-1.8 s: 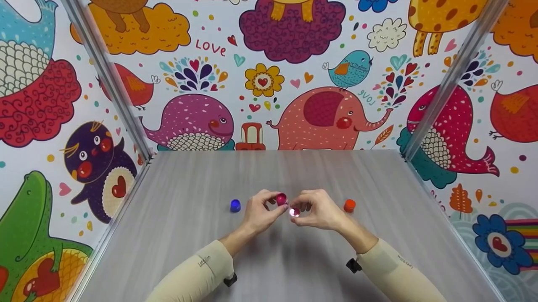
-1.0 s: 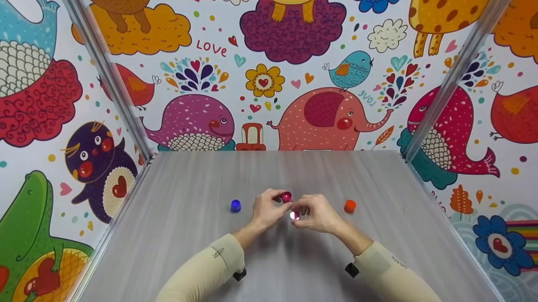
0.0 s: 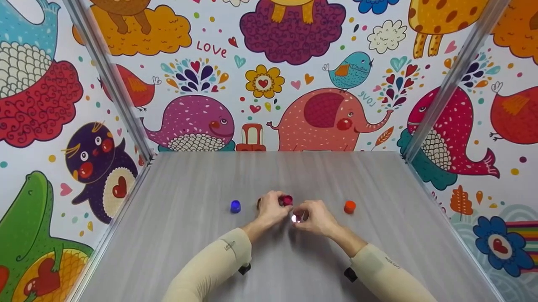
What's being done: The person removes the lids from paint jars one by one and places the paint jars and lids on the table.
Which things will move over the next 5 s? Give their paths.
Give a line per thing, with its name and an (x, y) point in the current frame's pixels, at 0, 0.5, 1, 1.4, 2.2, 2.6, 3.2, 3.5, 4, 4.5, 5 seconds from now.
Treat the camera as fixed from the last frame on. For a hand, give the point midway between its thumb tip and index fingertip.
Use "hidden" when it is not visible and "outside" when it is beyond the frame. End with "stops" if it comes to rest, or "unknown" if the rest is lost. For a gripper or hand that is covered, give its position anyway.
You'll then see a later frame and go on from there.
left hand: (289, 206) (288, 209) (287, 210) (284, 207) (285, 210) (285, 211) (286, 214) (286, 214) (284, 215) (287, 222) (292, 220)
right hand: (293, 224) (291, 226) (291, 226) (290, 227) (289, 228) (289, 229) (290, 230) (291, 227) (299, 220) (308, 215) (317, 210)

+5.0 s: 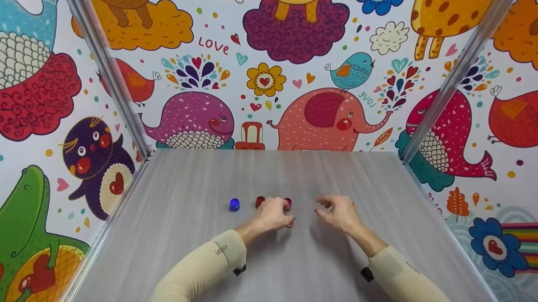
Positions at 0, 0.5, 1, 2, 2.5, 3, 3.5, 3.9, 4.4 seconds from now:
left hand: (291, 218) (301, 218) (305, 217) (317, 218) (320, 220) stops
right hand: (316, 210) (325, 208) (337, 212) (349, 214) (346, 213) stops

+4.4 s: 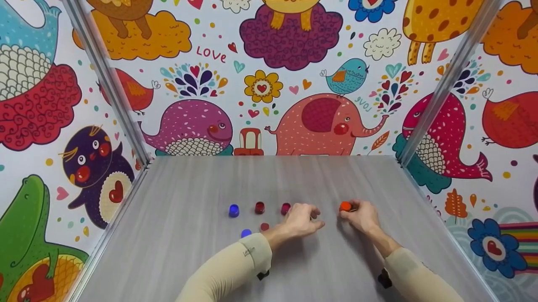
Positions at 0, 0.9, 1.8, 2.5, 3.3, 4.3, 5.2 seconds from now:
orange paint jar with lid: (345, 206) (333, 205) (327, 204) (323, 204) (319, 201) (314, 200) (311, 199)
left hand: (322, 223) (329, 211) (327, 208) (326, 207) (324, 205) (318, 204) (315, 203)
right hand: (343, 214) (329, 211) (322, 213) (318, 213) (317, 210) (311, 207) (308, 206)

